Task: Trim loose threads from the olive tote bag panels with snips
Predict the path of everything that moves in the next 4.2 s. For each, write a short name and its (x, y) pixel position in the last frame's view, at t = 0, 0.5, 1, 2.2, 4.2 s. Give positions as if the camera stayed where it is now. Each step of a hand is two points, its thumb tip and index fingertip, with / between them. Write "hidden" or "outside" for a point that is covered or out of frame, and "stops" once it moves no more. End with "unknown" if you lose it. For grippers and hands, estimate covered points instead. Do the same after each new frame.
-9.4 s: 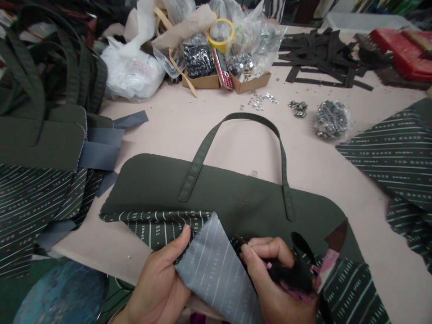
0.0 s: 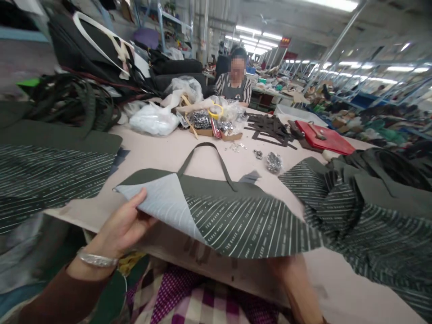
pink snips with black cloth: hidden hidden (255, 218) (236, 220) (237, 220)
olive tote panel with striped lining: (213, 209) (194, 232) (185, 232) hidden (192, 220)
left hand: (150, 193)/(154, 184) (126, 222)/(130, 213) (132, 240)/(136, 232) unknown

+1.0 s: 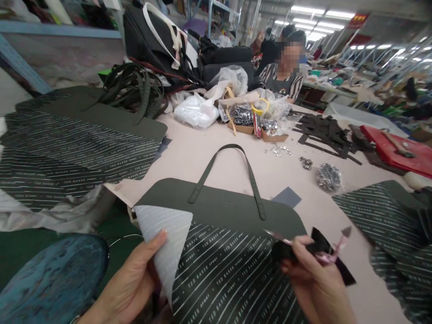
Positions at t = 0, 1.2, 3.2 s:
pink snips with black cloth: (319, 255) (282, 243) (283, 244)
olive tote panel with striped lining: (219, 238) hidden (226, 225)
right hand: (296, 241)/(297, 246) (249, 232)/(249, 238) (252, 232)/(253, 240)

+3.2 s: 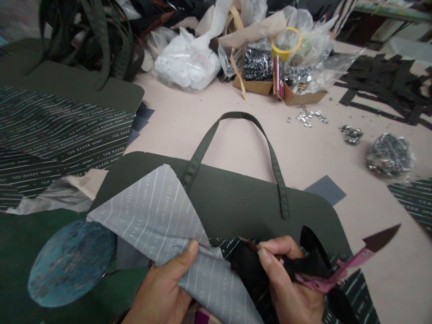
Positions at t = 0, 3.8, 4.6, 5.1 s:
pink snips with black cloth: (314, 274) outside (349, 295) (338, 294)
olive tote panel with striped lining: hidden (248, 249) (255, 220) (248, 222)
left hand: (197, 240)/(198, 230) (164, 181)/(159, 184) (229, 216)/(235, 216) (226, 220)/(230, 220)
right hand: (264, 246)/(264, 257) (365, 304)/(345, 284) (290, 251)/(287, 252) (283, 247)/(277, 249)

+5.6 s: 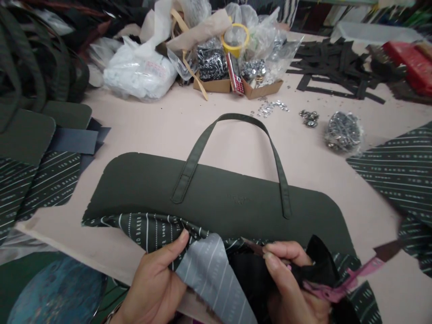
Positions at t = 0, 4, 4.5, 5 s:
pink snips with black cloth: hidden hidden (336, 277) (347, 284)
olive tote panel with striped lining: hidden (223, 263) (239, 246) (246, 228)
left hand: (191, 232)/(195, 224) (147, 205)/(150, 191) (187, 241)/(188, 238) (207, 223)/(209, 214)

